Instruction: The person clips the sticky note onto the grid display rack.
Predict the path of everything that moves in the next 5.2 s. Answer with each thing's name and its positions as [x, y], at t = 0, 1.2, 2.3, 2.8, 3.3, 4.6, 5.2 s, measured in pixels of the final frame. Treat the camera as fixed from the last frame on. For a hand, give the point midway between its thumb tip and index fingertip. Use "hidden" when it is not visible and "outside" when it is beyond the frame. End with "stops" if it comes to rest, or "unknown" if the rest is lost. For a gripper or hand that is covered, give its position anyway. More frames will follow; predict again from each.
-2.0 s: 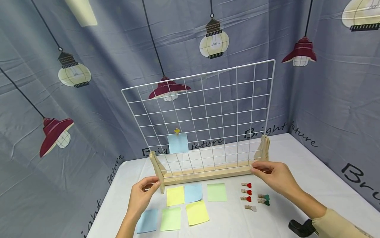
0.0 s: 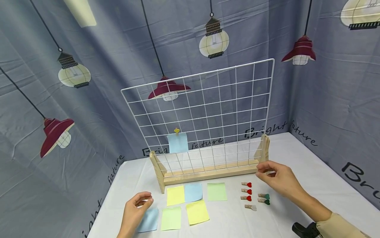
light blue sticky note: [148, 220] [148, 220] [148, 220] [147, 220] [148, 220] [146, 213] [147, 203]
left hand: [157, 197] [149, 205] [149, 213] [149, 216] [149, 215] [143, 207] [144, 197]

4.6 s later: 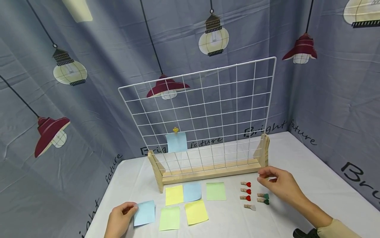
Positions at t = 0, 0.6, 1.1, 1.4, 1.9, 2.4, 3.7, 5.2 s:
light blue sticky note: [144, 214] [146, 203] [149, 196] [152, 194] [155, 189] [159, 185] [167, 179] [168, 179]
left hand: [141, 207] [142, 197] [145, 190] [148, 187] [151, 183] [154, 179] [162, 174] [163, 174]
right hand: [262, 177] [264, 177] [265, 178] [266, 178] [266, 179] [267, 179] [267, 181] [271, 190]

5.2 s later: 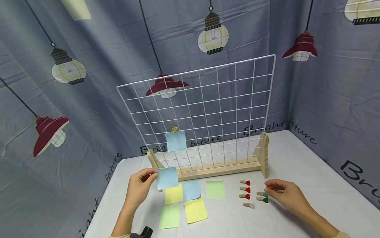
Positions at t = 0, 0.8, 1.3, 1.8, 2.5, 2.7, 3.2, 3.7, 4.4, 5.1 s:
wooden clip with teal-green heart: [262, 194] [262, 194] [262, 194] [262, 193] [262, 193] [262, 193] [263, 192] [264, 188] [265, 185] [265, 182]

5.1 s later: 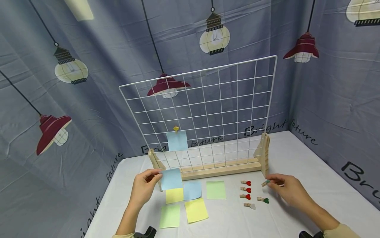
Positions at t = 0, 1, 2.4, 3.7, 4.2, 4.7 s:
light blue sticky note: [172, 179] [176, 177] [183, 173] [191, 166] [193, 162] [194, 158]
wooden clip with teal-green heart: [266, 182] [262, 174] [248, 165] [241, 158] [238, 155] [234, 151]
left hand: [167, 174] [172, 171] [179, 168] [187, 160] [189, 156] [190, 152]
right hand: [273, 181] [268, 172] [255, 164] [248, 157] [245, 154] [242, 150]

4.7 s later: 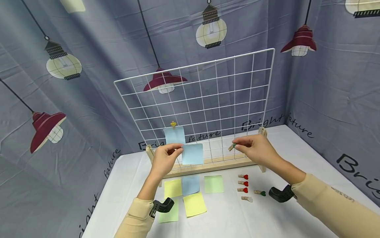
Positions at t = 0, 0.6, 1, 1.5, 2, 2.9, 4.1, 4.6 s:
light blue sticky note: [192, 154] [196, 148] [196, 145] [199, 143] [201, 141] [201, 137] stops
wooden clip with teal-green heart: [232, 146] [226, 142] [222, 141] [218, 138] [215, 134] [207, 125] [203, 120] [201, 122]
left hand: [188, 148] [191, 142] [192, 140] [194, 139] [196, 136] [196, 132] stops
right hand: [240, 145] [234, 141] [230, 140] [225, 137] [222, 133] [215, 124] [210, 119] [207, 120]

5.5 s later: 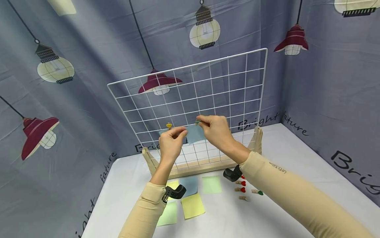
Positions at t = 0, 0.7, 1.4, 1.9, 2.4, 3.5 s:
left hand: [192, 129] [189, 130] [183, 136] [173, 146] [166, 154] [162, 165]
right hand: [203, 119] [205, 119] [212, 126] [221, 135] [228, 139] [239, 148]

